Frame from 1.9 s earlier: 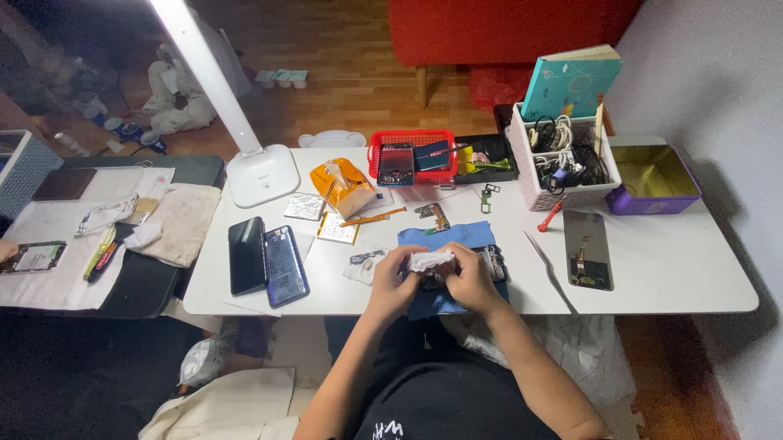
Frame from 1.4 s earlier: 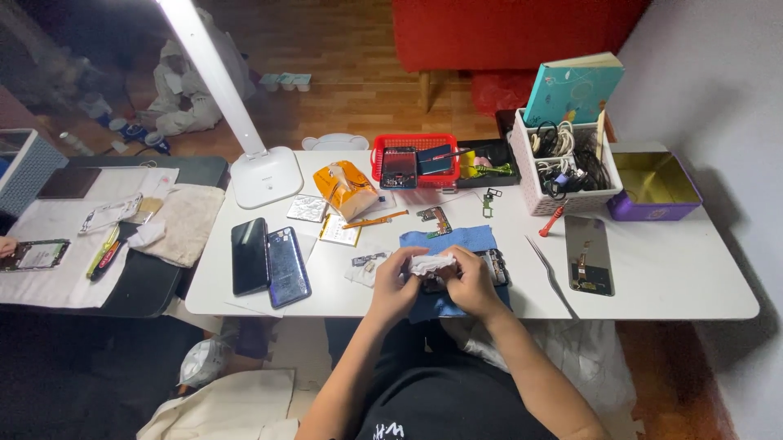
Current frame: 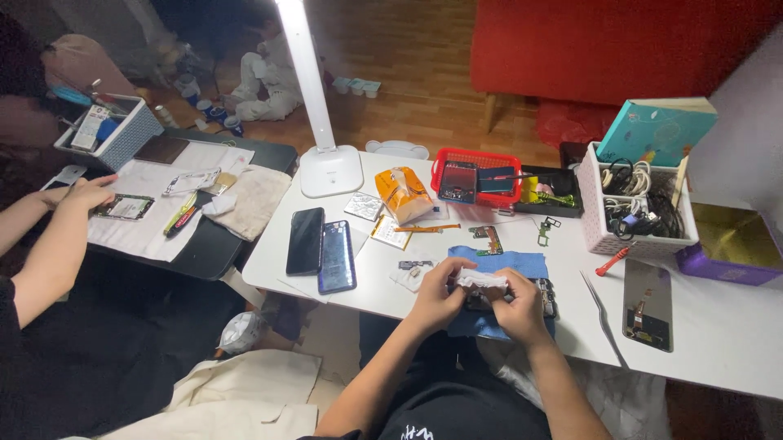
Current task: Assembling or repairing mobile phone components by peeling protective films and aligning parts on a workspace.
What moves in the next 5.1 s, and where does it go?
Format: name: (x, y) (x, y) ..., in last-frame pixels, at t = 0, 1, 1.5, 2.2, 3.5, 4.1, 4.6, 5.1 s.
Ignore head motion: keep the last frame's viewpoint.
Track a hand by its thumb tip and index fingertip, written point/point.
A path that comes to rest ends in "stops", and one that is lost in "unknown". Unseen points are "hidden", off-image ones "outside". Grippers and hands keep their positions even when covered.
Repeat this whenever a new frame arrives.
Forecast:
crumpled white tissue: (481, 280) (480, 278) (483, 276) (484, 281) (484, 283) (487, 279) (505, 281) (510, 285)
left hand: (473, 284)/(471, 266) (475, 284)/(472, 266) (474, 286)/(472, 260) (473, 286)/(471, 256) (474, 286)/(469, 266) (478, 289)/(472, 260) (485, 289)/(492, 280) (497, 288)/(501, 266)
right hand: (481, 280)/(487, 292) (480, 280)/(486, 289) (484, 278)/(487, 284) (488, 277)/(490, 285) (488, 278)/(490, 285) (489, 276)/(488, 281) (505, 284)/(508, 278) (515, 288)/(517, 276)

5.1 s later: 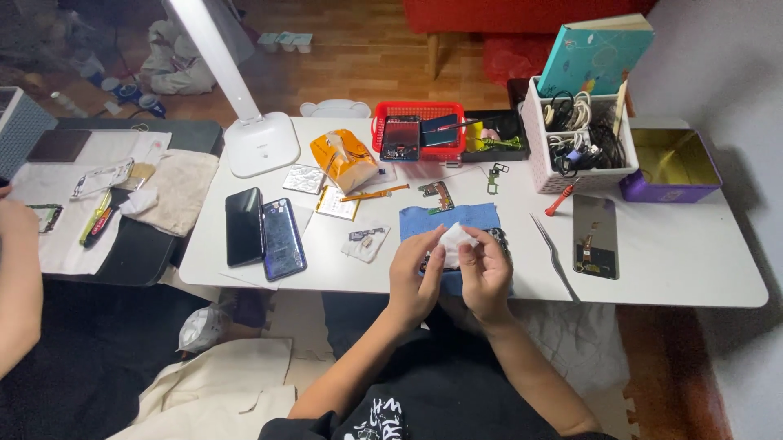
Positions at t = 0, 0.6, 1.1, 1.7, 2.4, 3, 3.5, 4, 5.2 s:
crumpled white tissue: (455, 243) (455, 232) (454, 229) (468, 233) (443, 246) (443, 245) (447, 248) (448, 255) (454, 233)
left hand: (441, 249)/(443, 226) (451, 244)/(452, 225) (446, 241)/(436, 225) (459, 251)/(445, 233) (438, 269)/(419, 231) stops
right hand: (462, 245)/(463, 232) (457, 240)/(461, 234) (456, 236)/(457, 226) (460, 240)/(458, 247) (464, 241)/(450, 244) (462, 244)/(446, 247) (466, 248)/(450, 250) (465, 251)/(452, 255) (469, 240)/(460, 237)

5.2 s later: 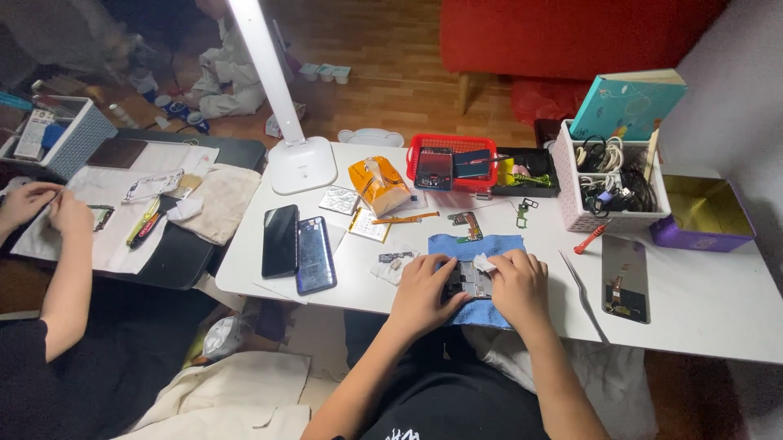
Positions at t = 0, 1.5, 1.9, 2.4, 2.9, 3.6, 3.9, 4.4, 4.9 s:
right hand: (499, 271)/(490, 266) (485, 280)/(481, 270) (489, 279)/(481, 275) stops

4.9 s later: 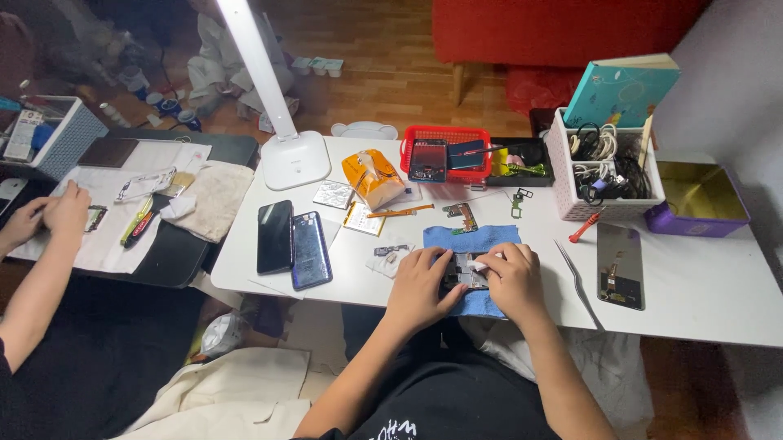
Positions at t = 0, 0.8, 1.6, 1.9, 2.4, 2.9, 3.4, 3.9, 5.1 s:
right hand: (487, 265)/(479, 265) (483, 270)/(478, 271) (487, 264)/(482, 262) (480, 285)/(481, 272) (469, 296)/(483, 264) (475, 298)/(481, 269) (473, 298)/(480, 266) (468, 288)/(481, 260) (469, 284)/(477, 262)

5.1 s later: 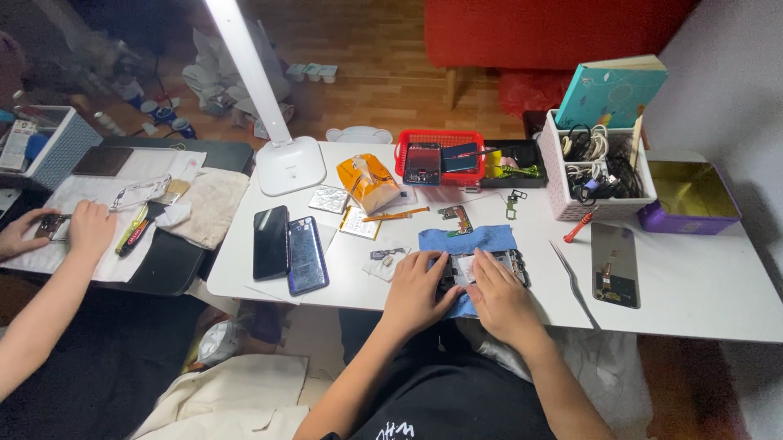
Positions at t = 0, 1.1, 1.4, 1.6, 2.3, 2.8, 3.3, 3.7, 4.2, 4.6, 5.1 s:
right hand: (466, 286)/(473, 263) (487, 275)/(477, 274) (489, 279)/(480, 278) (490, 270)/(480, 269) (485, 266)/(479, 266) (486, 266)/(479, 265) (486, 284)/(477, 287) (482, 269)/(473, 269) (488, 265)/(478, 265) (485, 283)/(478, 281) (484, 282)/(477, 281)

